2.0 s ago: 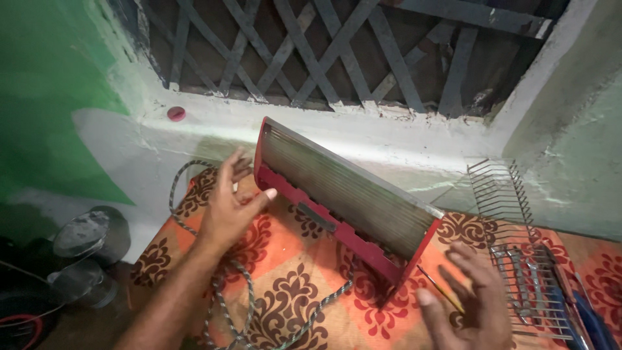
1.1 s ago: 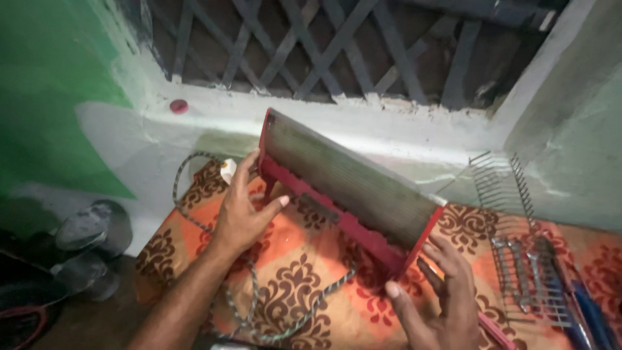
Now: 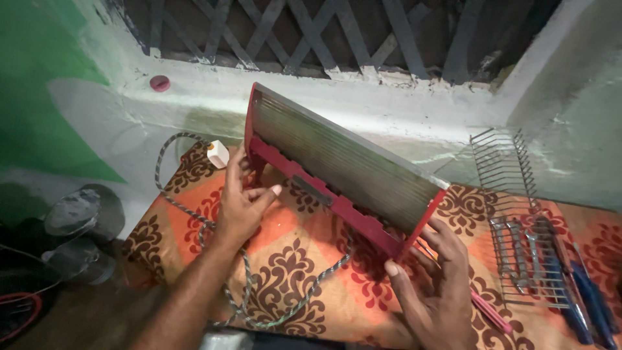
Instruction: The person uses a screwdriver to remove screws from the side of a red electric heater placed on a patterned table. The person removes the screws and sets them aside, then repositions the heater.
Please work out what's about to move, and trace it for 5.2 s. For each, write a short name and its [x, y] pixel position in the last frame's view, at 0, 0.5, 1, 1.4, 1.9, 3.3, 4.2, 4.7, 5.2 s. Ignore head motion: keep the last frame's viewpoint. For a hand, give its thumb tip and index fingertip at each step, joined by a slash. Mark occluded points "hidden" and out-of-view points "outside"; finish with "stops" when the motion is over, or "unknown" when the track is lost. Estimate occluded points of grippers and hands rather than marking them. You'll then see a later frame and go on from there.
red electric heater: [338, 171] [341, 173] [342, 173] [343, 173] [346, 173] [339, 169] [349, 170] [352, 174] [342, 172]
left hand: [277, 189]/[245, 144] [278, 193]/[246, 147] [278, 192]/[245, 147] [278, 194]/[248, 149] [278, 192]/[249, 148] [277, 192]/[249, 153] [280, 195]/[257, 153] [283, 199]/[264, 159] [281, 195]/[264, 158]
right hand: [392, 267]/[423, 227] [394, 266]/[426, 226] [390, 264]/[429, 225] [390, 267]/[437, 212] [390, 260]/[439, 213] [397, 259]/[436, 206] [396, 264]/[443, 212] [393, 272]/[439, 220] [396, 268]/[447, 215]

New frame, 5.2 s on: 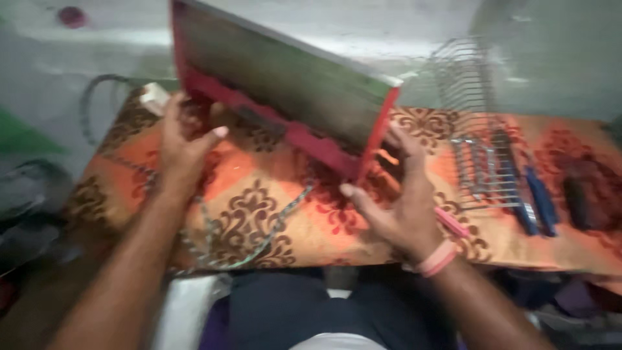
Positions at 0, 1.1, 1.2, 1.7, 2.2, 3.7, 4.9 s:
red electric heater: [280, 89] [283, 93] [279, 97] [276, 85] [276, 85] [281, 87] [314, 74]
left hand: [222, 131]/[196, 89] [223, 137]/[198, 94] [224, 136]/[198, 93] [220, 134]/[175, 82] [194, 121]/[139, 67] [217, 109]/[185, 79] [218, 149]/[200, 116]
right hand: [346, 188]/[394, 121] [346, 192]/[391, 125] [348, 191]/[393, 125] [358, 187]/[410, 119] [423, 156]/[472, 109] [347, 174]/[386, 105] [403, 122]/[399, 99]

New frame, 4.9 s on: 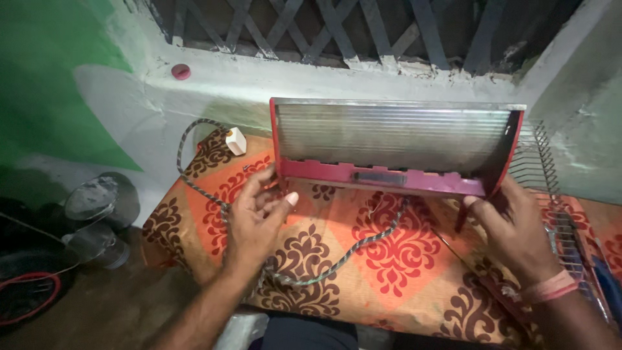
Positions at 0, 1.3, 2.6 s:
red electric heater: [391, 148] [395, 155] [401, 157]
left hand: [293, 200]/[281, 169] [288, 198]/[282, 169] [301, 196]/[289, 138]
right hand: [471, 200]/[467, 177] [469, 214]/[511, 170] [485, 201]/[478, 194]

